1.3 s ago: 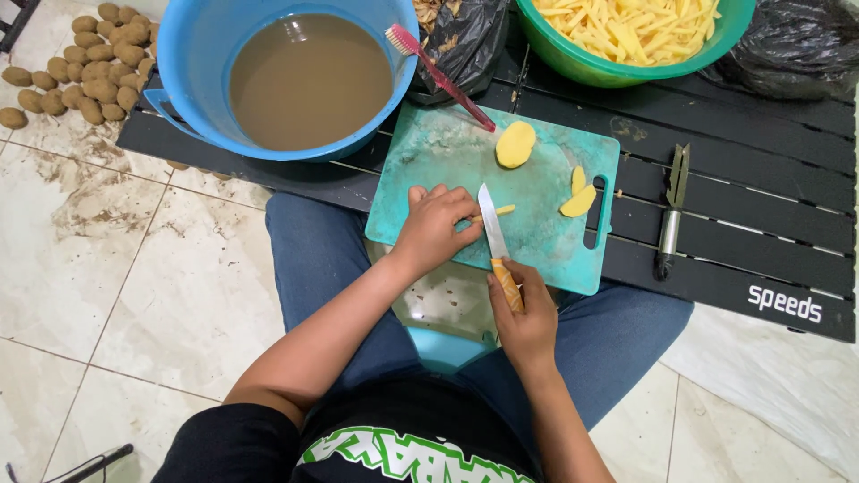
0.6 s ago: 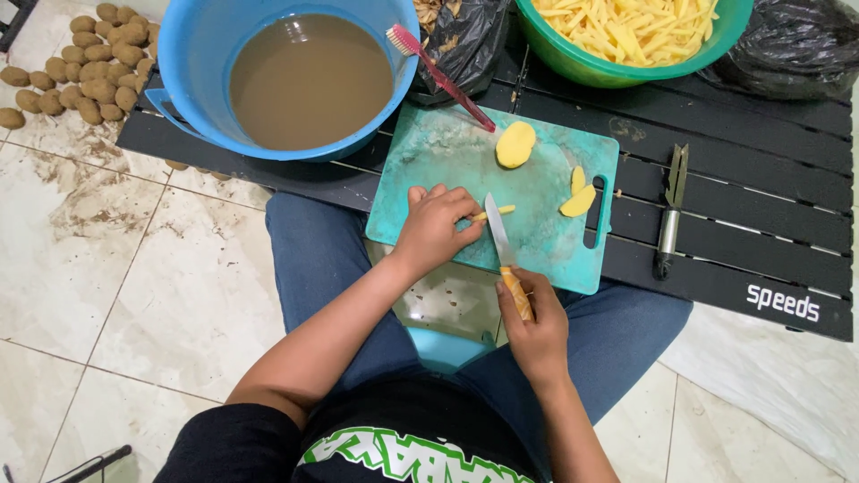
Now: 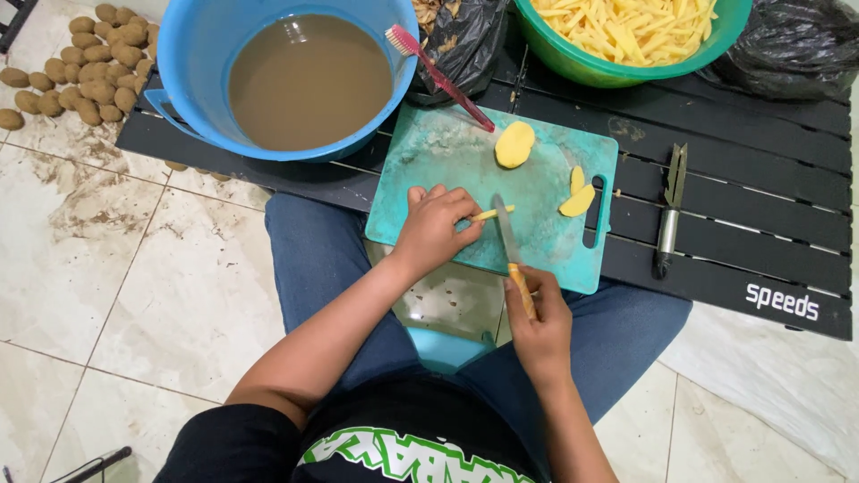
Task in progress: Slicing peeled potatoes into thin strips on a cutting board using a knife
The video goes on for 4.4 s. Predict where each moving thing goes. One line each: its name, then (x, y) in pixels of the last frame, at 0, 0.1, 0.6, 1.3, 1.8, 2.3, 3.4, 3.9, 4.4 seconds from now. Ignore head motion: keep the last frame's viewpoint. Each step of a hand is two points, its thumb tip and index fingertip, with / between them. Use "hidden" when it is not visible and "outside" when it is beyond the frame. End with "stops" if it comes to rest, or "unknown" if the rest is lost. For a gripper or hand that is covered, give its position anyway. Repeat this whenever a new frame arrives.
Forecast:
knife with yellow-orange handle: (511, 259) (511, 260) (508, 252) (546, 252) (531, 252) (508, 257) (515, 254) (513, 255) (522, 258)
left hand: (483, 224)/(472, 225) (482, 223)/(474, 224) (481, 226)/(474, 225) (484, 231)/(478, 217) (500, 217)/(497, 214) stops
right hand: (512, 284)/(518, 272) (510, 283)/(516, 273) (509, 277)/(513, 264) (552, 275)/(552, 265) (537, 279)/(536, 267) (507, 287)/(509, 271) (520, 281)/(514, 267) (514, 279)/(509, 267) (529, 284)/(518, 271)

